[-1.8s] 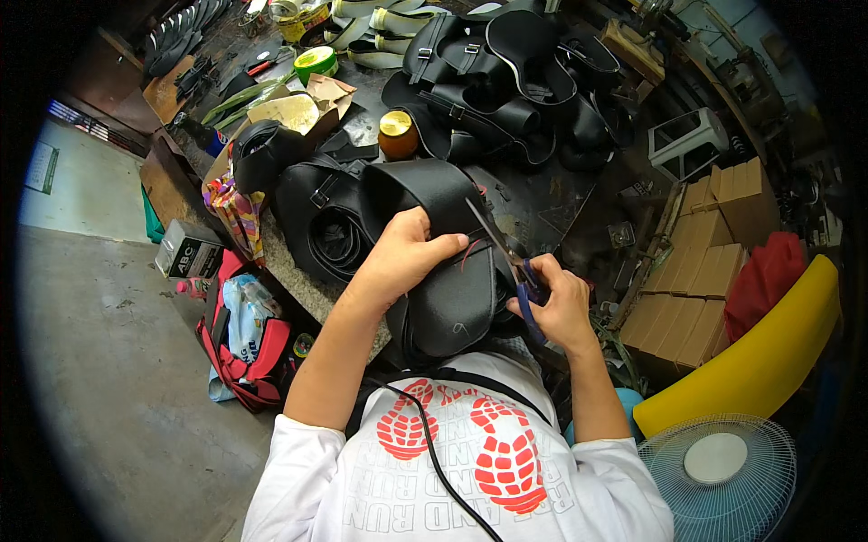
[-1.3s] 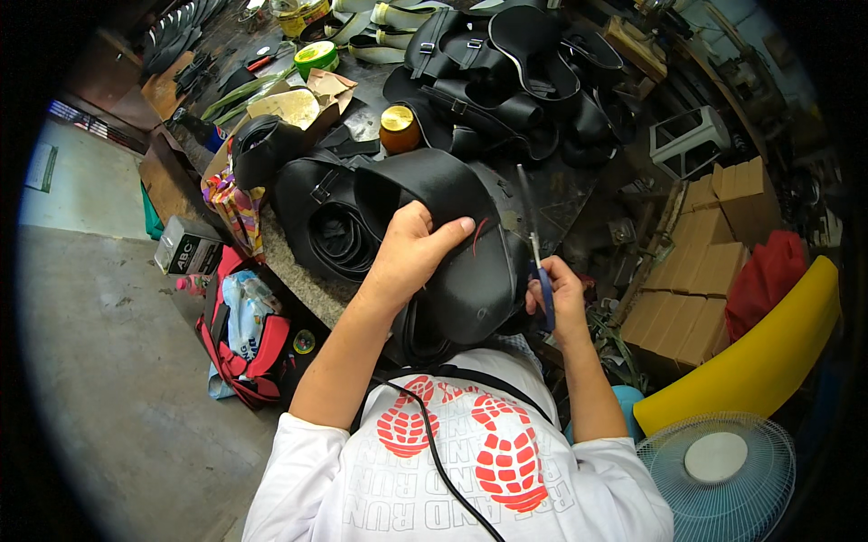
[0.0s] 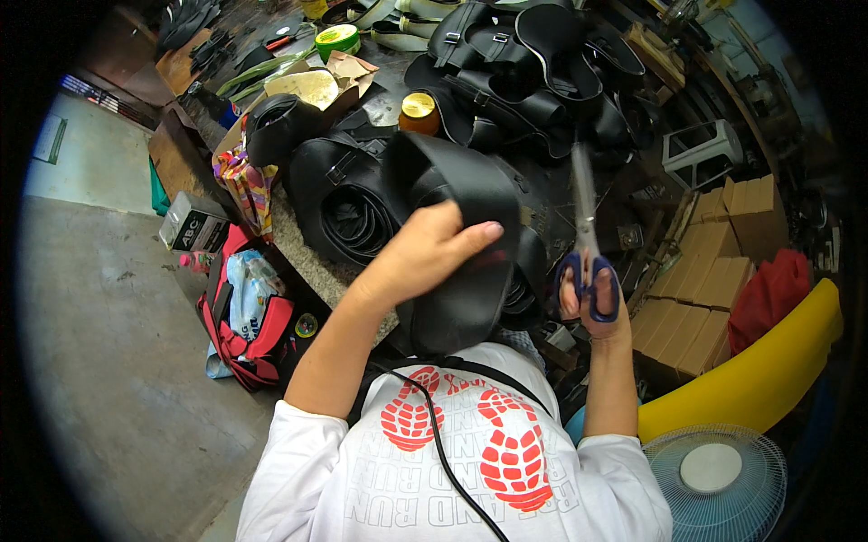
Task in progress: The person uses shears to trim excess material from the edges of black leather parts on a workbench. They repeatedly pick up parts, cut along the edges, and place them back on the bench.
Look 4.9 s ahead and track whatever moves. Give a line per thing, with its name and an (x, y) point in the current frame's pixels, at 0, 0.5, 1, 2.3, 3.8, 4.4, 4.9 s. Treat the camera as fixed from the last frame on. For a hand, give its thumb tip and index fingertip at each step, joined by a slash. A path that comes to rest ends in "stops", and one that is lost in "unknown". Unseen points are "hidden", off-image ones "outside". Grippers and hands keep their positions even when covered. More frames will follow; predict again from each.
blue-handled shears: (587, 247) (634, 248) (596, 258) (576, 233) (567, 218) (659, 231) (479, 206)
black leather sandal upper with buckle: (458, 230) (478, 249) (476, 251) (515, 268) (491, 258) (509, 324) (401, 241)
black leather sandal upper with buckle: hidden (446, 180) (446, 180) (405, 189) (333, 179) stops
left hand: (498, 234)/(487, 230) (499, 306)/(503, 289) (505, 314)/(519, 295) (473, 242)/(469, 194) (422, 272)/(427, 257) (453, 306)/(442, 246) (334, 214)/(321, 162)
right hand: (612, 271)/(567, 275) (617, 295)/(601, 264) (597, 265)/(578, 266) (553, 262)/(578, 257) (534, 252)/(555, 226) (616, 301)/(608, 254) (451, 255)/(470, 232)

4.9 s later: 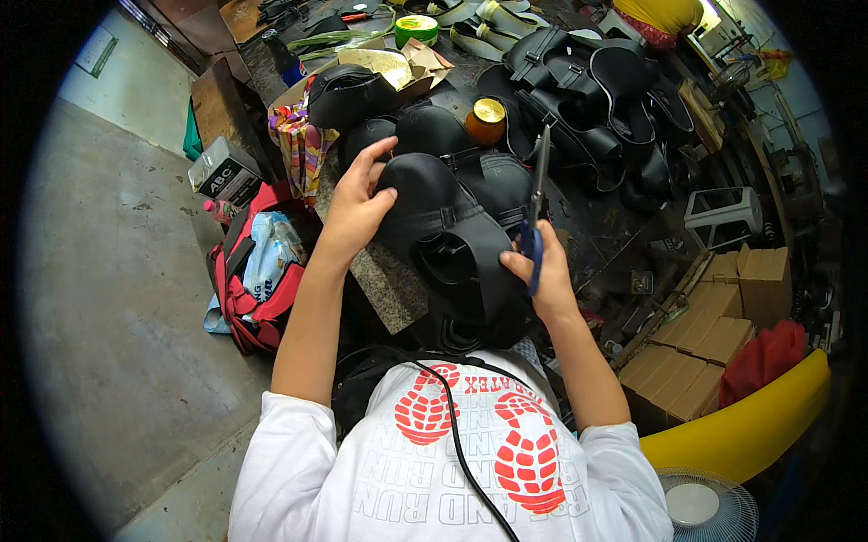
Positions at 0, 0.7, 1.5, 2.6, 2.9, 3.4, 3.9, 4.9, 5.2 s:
blue-handled shears: (534, 217) (522, 188) (636, 227) (569, 150) (568, 147) (571, 137) (629, 142) (526, 274) (531, 274)
black leather sandal upper with buckle: (450, 233) (430, 194) (416, 173) stops
black leather sandal upper with buckle: hidden hidden (568, 117) (525, 167) (512, 117) (509, 119) (518, 135) (425, 201) (440, 203)
left hand: (397, 190)/(396, 137) (474, 213)/(457, 178) (616, 163)/(592, 129) (561, 122)/(544, 158) (531, 120)/(521, 112) (519, 111)/(507, 90) (534, 180)/(541, 144) (490, 198)/(490, 201) (502, 204)/(502, 207)
right hand: (499, 257)/(520, 240) (506, 214)/(536, 199) (625, 237)/(618, 240) (550, 186)/(570, 165) (556, 185)/(566, 174) (592, 154)/(570, 173) (621, 169)/(600, 160) (513, 315)/(527, 299) (515, 315)/(534, 300)

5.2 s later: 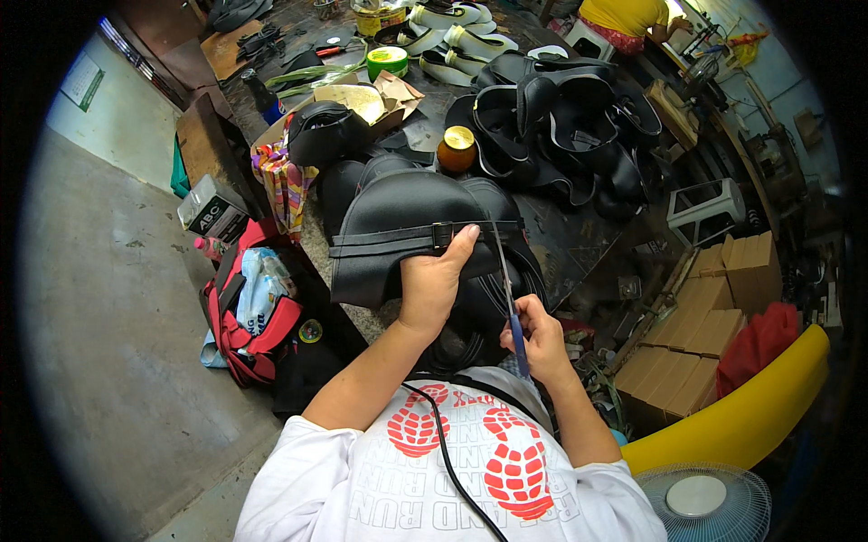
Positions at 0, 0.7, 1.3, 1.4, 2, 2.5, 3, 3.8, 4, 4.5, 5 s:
blue-handled shears: (509, 291) (579, 243) (509, 295) (508, 303) (545, 230) (582, 260) (612, 281) (639, 280) (657, 252) (615, 234) (618, 217)
black leather sandal upper with buckle: (414, 233) (477, 283) (449, 287) (449, 288) (444, 285) (482, 305) (525, 322) (566, 305) (591, 253) (567, 220) (567, 220)
black leather sandal upper with buckle: hidden hidden hidden hidden hidden hidden hidden hidden hidden (547, 106) (527, 67)
left hand: (471, 229)/(472, 232) (487, 310)/(485, 280) (458, 254)/(463, 253) (459, 255)/(464, 250) (456, 358)/(454, 346) (521, 380)/(556, 345) (469, 285)/(480, 272) (542, 298)/(558, 249) (565, 233)/(579, 186) (546, 189)/(534, 155) (516, 76)/(508, 73)
right hand: (497, 332)/(514, 317) (528, 286)/(551, 260) (507, 337)/(515, 312) (502, 336)/(508, 316) (523, 286)/(520, 259) (608, 299)/(553, 287) (582, 308)/(586, 293) (618, 294)/(616, 282) (630, 261)/(629, 254) (593, 249)/(618, 251) (594, 232)/(608, 232)

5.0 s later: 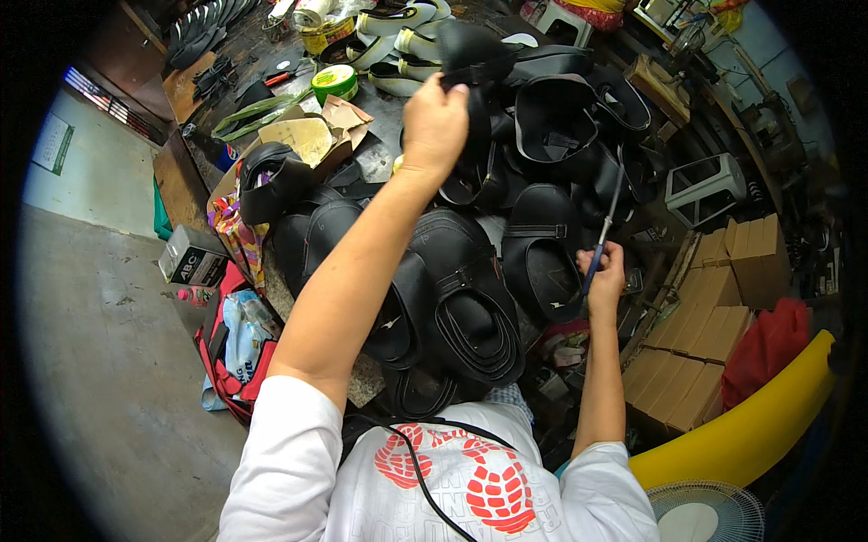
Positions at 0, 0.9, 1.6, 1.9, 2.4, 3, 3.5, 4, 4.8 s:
blue-handled shears: (605, 230) (503, 141) (504, 148) (547, 152) (498, 229) (460, 347) (454, 348) (508, 283) (454, 366)
black leather sandal upper with buckle: (472, 75) (425, 136) (399, 167) (424, 255) (373, 340) (336, 350) (337, 354) (379, 372) (343, 389)
left hand: (461, 87)/(453, 84) (378, 133)/(382, 130) (368, 157)/(374, 153) (379, 250)/(397, 229) (421, 377)/(433, 324) (352, 308)/(369, 300) (358, 313)/(372, 305) (421, 402)/(428, 337) (368, 378)/(377, 350)
right hand: (578, 250)/(595, 248) (511, 141)/(507, 166) (509, 155)/(510, 173) (518, 202)/(515, 180) (427, 308)/(470, 269) (461, 386)/(463, 367) (450, 388)/(455, 378) (454, 346)/(482, 300) (468, 406)/(466, 377)

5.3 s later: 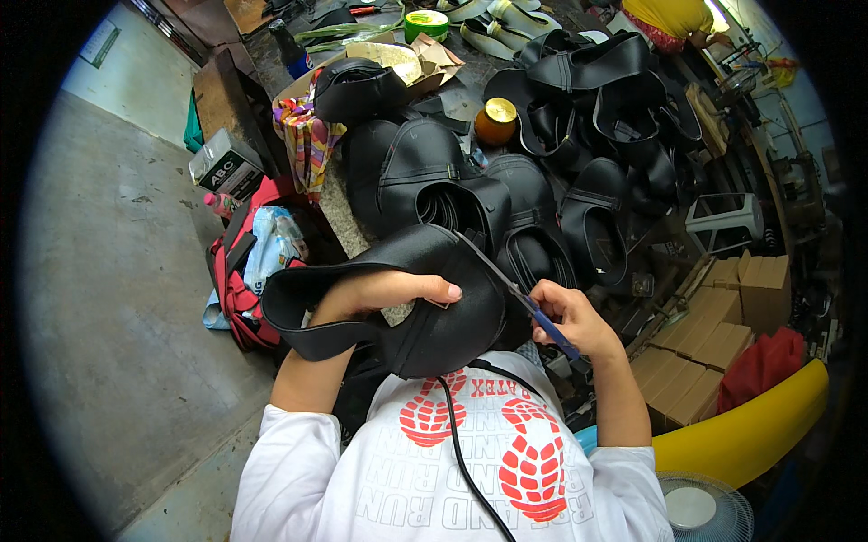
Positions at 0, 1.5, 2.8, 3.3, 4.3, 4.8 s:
blue-handled shears: (522, 297) (605, 252) (595, 227) (649, 264) (674, 251) (623, 198)
black leather sandal upper with buckle: (420, 291) (557, 284) (535, 267) (618, 271) (638, 249) (599, 204)
left hand: (449, 297)/(458, 269) (509, 298)/(502, 264) (501, 251)/(500, 215) (577, 256)/(579, 239) (597, 267)/(602, 216) (580, 267)/(599, 248)
right hand: (525, 337)/(532, 314) (583, 288)/(597, 274) (567, 264)/(586, 248) (616, 301)/(629, 274) (640, 266)/(656, 257) (611, 217)/(632, 215)

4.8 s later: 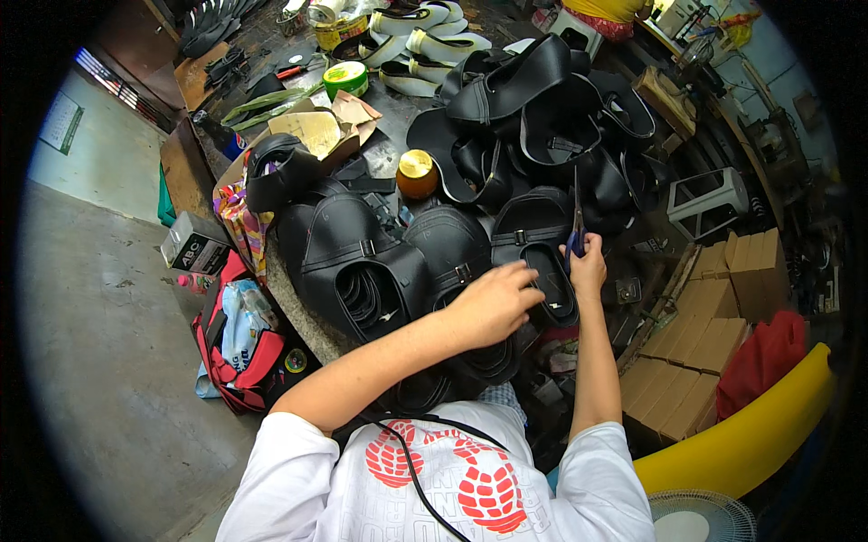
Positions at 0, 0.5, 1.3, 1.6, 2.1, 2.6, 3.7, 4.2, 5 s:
blue-handled shears: (576, 220) (623, 275) (538, 174) (508, 156) (496, 172) (490, 173) (454, 320) (430, 339) (439, 354)
black leather sandal upper with buckle: (534, 244) (533, 263) stops
black leather sandal upper with buckle: (509, 84) (524, 75) (472, 106) (453, 139) (413, 136) (404, 137) (352, 284) (356, 295) (350, 343)
left hand: (521, 315)/(540, 291) (569, 94)/(530, 36) (455, 110)/(447, 104) (427, 168)/(430, 146) (411, 209)/(411, 184) (393, 228)/(399, 198) (359, 284)/(366, 272) (367, 301)/(372, 292) (358, 343)/(370, 330)
right hand: (565, 243)/(590, 236) (600, 280)/(611, 281) (553, 188)/(527, 209) (526, 159)/(504, 191) (509, 180)/(510, 208) (504, 175)/(504, 201) (450, 363)/(453, 343) (430, 380)/(440, 368) (435, 390)/(439, 367)

